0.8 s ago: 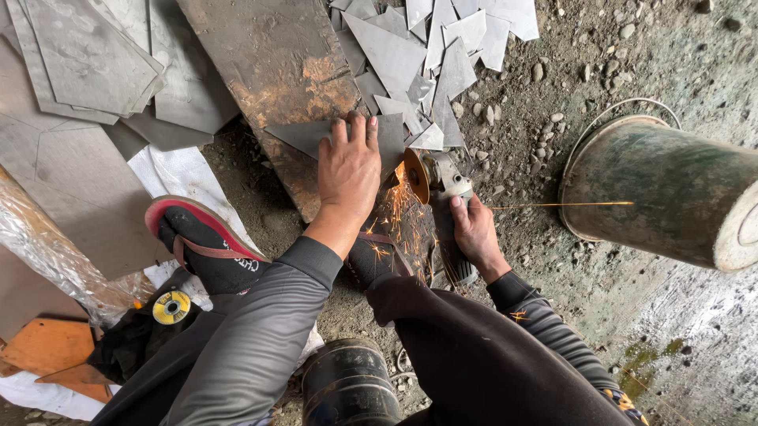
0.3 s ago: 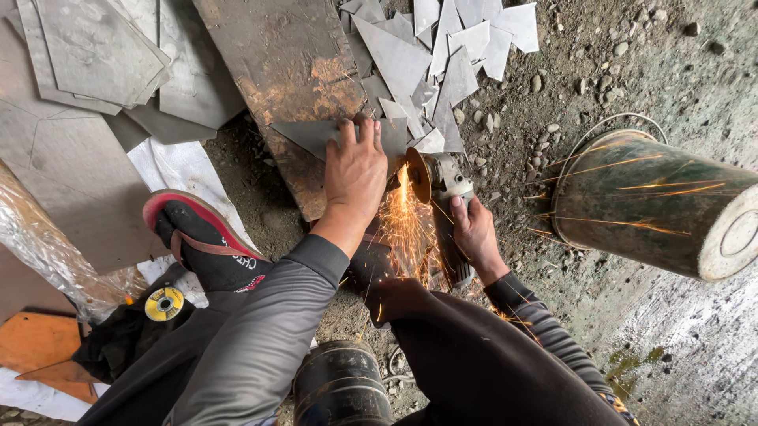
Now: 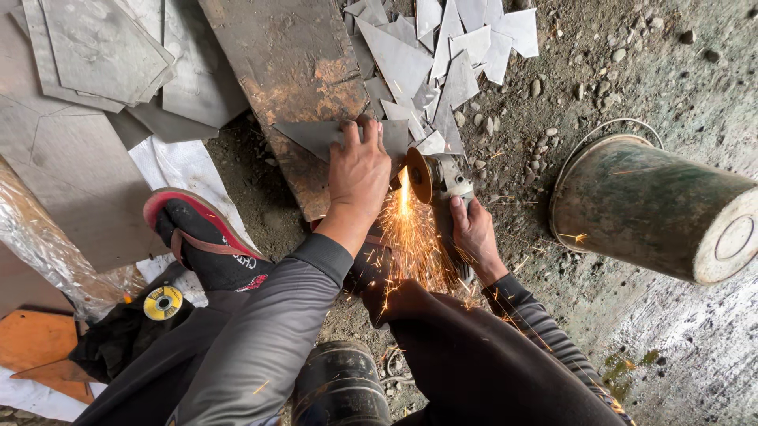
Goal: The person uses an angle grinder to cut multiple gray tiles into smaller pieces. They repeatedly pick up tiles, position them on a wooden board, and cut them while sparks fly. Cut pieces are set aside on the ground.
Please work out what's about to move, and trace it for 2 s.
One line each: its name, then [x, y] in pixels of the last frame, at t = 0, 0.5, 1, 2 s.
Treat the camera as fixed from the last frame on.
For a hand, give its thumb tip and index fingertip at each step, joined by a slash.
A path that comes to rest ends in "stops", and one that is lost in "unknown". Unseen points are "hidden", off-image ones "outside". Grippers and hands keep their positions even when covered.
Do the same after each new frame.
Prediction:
angle grinder: [449, 194] [450, 185] [450, 182] [450, 178]
left hand: [376, 149]/[369, 125] [376, 154]/[367, 137] [376, 157]/[366, 146] [376, 160]/[370, 154]
right hand: [457, 197]/[455, 205] [458, 189]/[454, 195] [455, 184]/[455, 192] [456, 181]/[454, 190]

